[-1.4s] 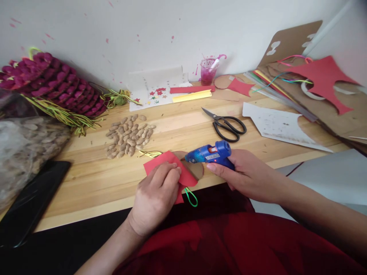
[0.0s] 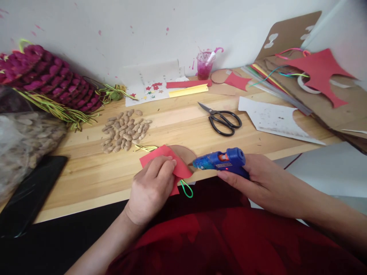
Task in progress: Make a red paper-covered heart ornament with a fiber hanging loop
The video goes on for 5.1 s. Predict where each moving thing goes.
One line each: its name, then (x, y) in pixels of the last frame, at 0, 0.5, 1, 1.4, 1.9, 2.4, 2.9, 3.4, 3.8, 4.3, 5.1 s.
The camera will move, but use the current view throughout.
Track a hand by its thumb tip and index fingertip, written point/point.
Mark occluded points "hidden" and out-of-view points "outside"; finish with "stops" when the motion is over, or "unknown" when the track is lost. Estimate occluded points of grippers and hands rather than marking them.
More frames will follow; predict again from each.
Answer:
blue hot glue gun: (225, 161) (232, 168) (233, 170) (244, 149) (237, 144) (236, 143) (236, 143) (236, 143) (237, 143) (229, 137) (221, 131)
left hand: (167, 168)/(175, 164) (170, 168)/(176, 162) (176, 168)/(176, 160) (180, 173)/(185, 157) (184, 184)/(189, 161) (192, 200)/(196, 167) (182, 175)/(180, 150) (182, 175)/(180, 152) (184, 177)/(186, 156) (192, 187)/(194, 162) (181, 173)/(188, 171)
right hand: (218, 174)/(228, 182) (226, 182)/(233, 190) (228, 183)/(237, 193) (240, 157)/(236, 175) (233, 150)/(229, 168) (230, 149)/(226, 166) (230, 148)/(226, 164) (231, 149)/(226, 165) (232, 150)/(227, 165) (222, 143)/(216, 146) (214, 135)/(208, 141)

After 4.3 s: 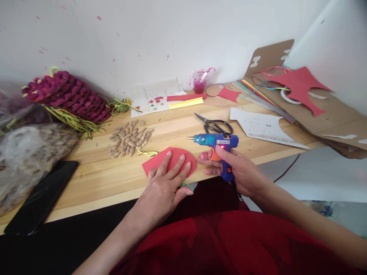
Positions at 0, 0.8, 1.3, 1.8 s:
blue hot glue gun: (220, 142) (212, 138) (209, 141) (201, 147)
left hand: (189, 189)/(191, 166) (179, 175)/(185, 173) (177, 173)/(188, 157) (173, 175)/(181, 166)
right hand: (213, 147)/(209, 150) (206, 141)/(202, 147) (203, 146)/(200, 152) (197, 156)/(206, 164)

